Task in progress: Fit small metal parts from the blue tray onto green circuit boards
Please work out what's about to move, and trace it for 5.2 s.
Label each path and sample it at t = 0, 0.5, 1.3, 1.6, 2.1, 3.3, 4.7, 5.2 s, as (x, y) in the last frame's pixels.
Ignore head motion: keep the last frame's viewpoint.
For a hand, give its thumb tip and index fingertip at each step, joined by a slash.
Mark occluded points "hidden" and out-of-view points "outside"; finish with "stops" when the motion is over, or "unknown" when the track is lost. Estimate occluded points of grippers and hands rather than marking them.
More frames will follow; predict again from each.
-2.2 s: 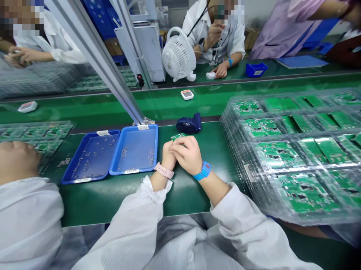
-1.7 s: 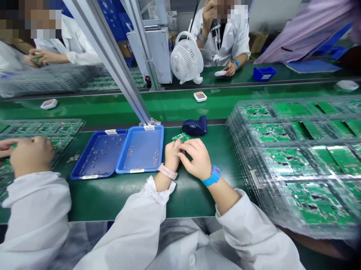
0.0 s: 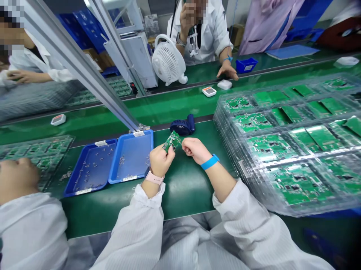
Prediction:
small green circuit board: (173, 141) (174, 142) (176, 143) (176, 142) (177, 143) (180, 142) hidden (161, 138)
left hand: (171, 148)/(169, 159) (173, 148)/(170, 159) (175, 149)/(173, 156) (175, 149)/(174, 156) (177, 149)/(176, 156) (181, 149)/(179, 156) unknown
right hand: (184, 146)/(185, 149) (184, 146)/(186, 148) (184, 146)/(187, 148) (185, 146)/(187, 148) (184, 145)/(186, 147) (185, 142)/(187, 146) (189, 133)/(186, 134) (189, 135)/(188, 134)

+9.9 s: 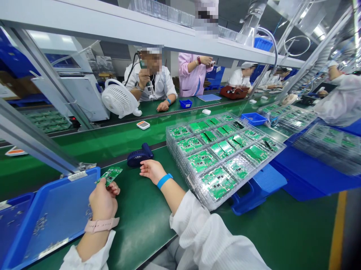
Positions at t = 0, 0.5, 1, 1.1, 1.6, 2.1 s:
right hand: (143, 163)/(141, 163) (142, 163)/(141, 163) (142, 159)/(140, 164) (142, 160)/(140, 164) (142, 170)/(134, 170) (147, 179)/(131, 179)

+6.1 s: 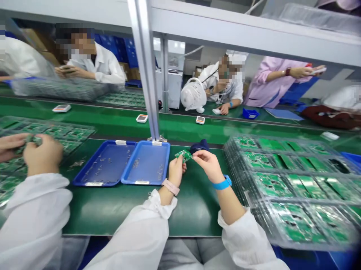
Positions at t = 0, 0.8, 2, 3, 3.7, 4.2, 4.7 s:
small green circuit board: (183, 156) (190, 158) (189, 159) (186, 158) (189, 156) (188, 158) (202, 169)
left hand: (179, 153)/(180, 161) (188, 157)/(186, 167) (187, 157)/(185, 166) (184, 156)/(183, 164) (186, 155)/(184, 167) (186, 156)/(185, 166) (188, 155)/(196, 168)
right hand: (193, 157)/(192, 156) (200, 160)/(197, 160) (198, 161)/(196, 163) (195, 162)/(193, 162) (200, 160)/(196, 158) (199, 161)/(194, 159) (212, 178)/(208, 179)

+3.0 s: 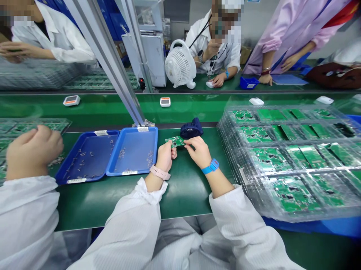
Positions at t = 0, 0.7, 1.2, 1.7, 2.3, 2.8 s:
small green circuit board: (175, 142) (177, 139) (176, 140) (186, 150) outside (347, 180)
left hand: (172, 139)/(171, 149) (174, 138)/(173, 151) (175, 139)/(174, 150) (174, 139)/(186, 151) (178, 141)/(184, 150) (204, 176)/(204, 174)
right hand: (186, 145)/(183, 145) (190, 143)/(185, 140) (189, 143)/(183, 142) (202, 161)/(198, 162) outside outside

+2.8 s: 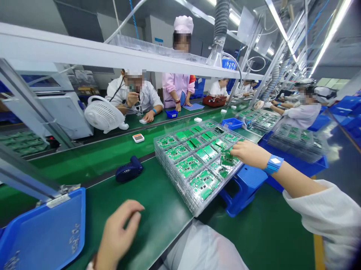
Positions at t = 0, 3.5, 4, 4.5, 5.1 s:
small green circuit board: (228, 157) (222, 167) stops

